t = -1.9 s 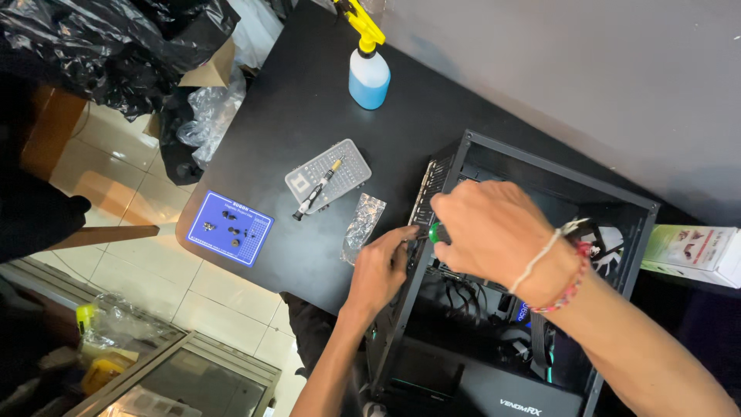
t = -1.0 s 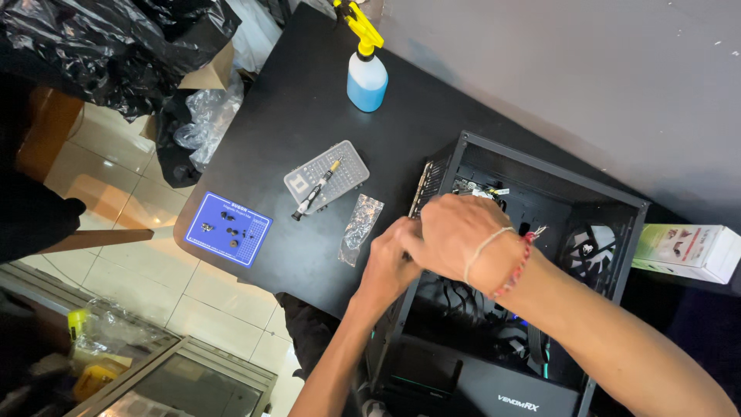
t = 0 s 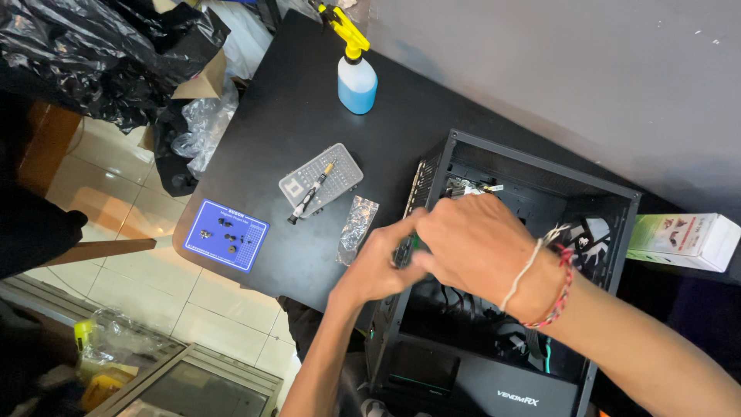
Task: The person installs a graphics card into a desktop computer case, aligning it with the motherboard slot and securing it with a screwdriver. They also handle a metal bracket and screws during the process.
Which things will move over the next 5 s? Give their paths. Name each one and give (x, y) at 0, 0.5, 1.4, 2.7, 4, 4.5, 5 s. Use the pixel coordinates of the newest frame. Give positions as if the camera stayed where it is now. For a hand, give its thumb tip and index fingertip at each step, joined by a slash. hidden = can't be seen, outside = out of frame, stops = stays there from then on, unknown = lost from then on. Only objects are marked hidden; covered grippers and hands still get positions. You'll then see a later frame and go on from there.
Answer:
left hand: (429, 263)/(439, 230) (434, 255)/(428, 220) (438, 270)/(438, 221) (423, 254)/(437, 213) (413, 246)/(430, 207) (403, 241)/(408, 229) (408, 241)/(408, 229)
right hand: (420, 261)/(434, 232) (401, 236)/(454, 243) (421, 241)/(451, 240) (419, 250)/(438, 220) (421, 255)/(435, 223) (432, 249)/(443, 250) (430, 252)/(435, 241)

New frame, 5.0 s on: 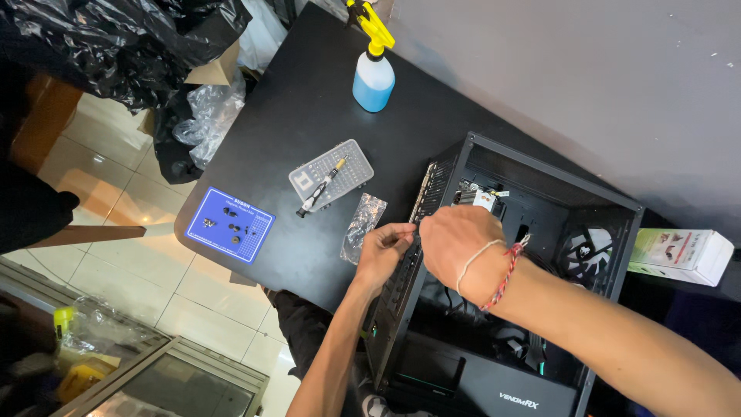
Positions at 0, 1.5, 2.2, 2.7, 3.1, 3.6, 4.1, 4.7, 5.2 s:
right hand: (441, 250)/(446, 240) (441, 254)/(438, 234) (426, 245)/(432, 245) (434, 242)/(432, 240) (429, 245)/(434, 239) (432, 236)/(437, 232) (429, 238)/(435, 245) (440, 244)/(443, 241) (446, 263)/(434, 237)

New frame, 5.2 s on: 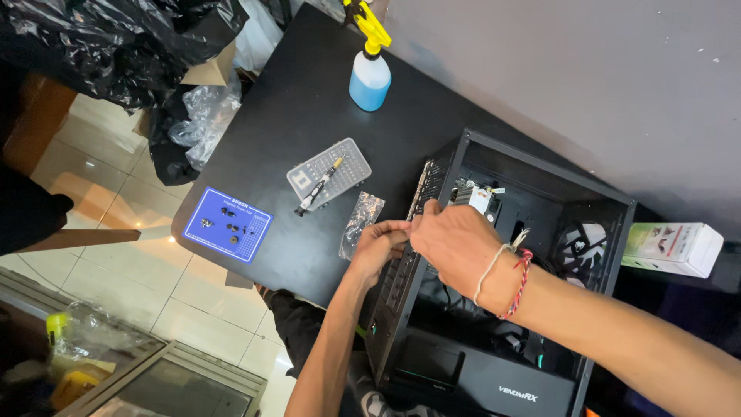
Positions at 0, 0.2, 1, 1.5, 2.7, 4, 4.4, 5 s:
right hand: (446, 257)/(434, 232) (439, 244)/(445, 243) (451, 252)/(436, 212) (444, 246)/(439, 221) (436, 237)/(441, 233) (433, 247)/(446, 236) (431, 236)/(448, 235) (437, 244)/(461, 239)

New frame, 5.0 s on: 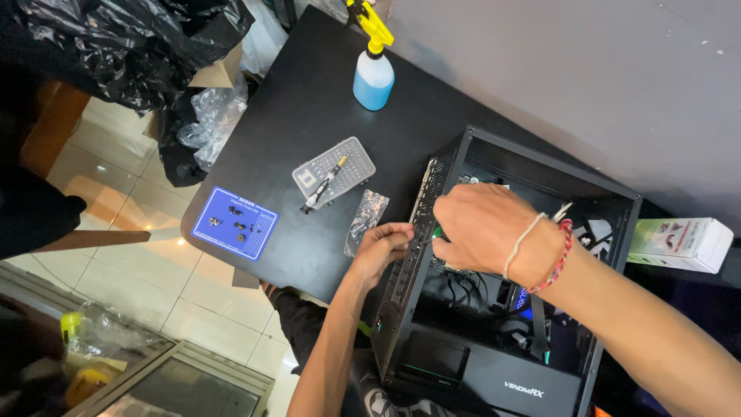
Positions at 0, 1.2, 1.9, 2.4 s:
green-handled screwdriver: (437, 233) hidden (371, 237) (345, 236)
left hand: (410, 236)/(412, 229) (408, 242)/(410, 234) (345, 266)/(341, 260) (314, 258)/(316, 256)
right hand: (439, 239)/(462, 235) (431, 244)/(442, 246) (400, 231)/(378, 221) (377, 229)/(354, 218)

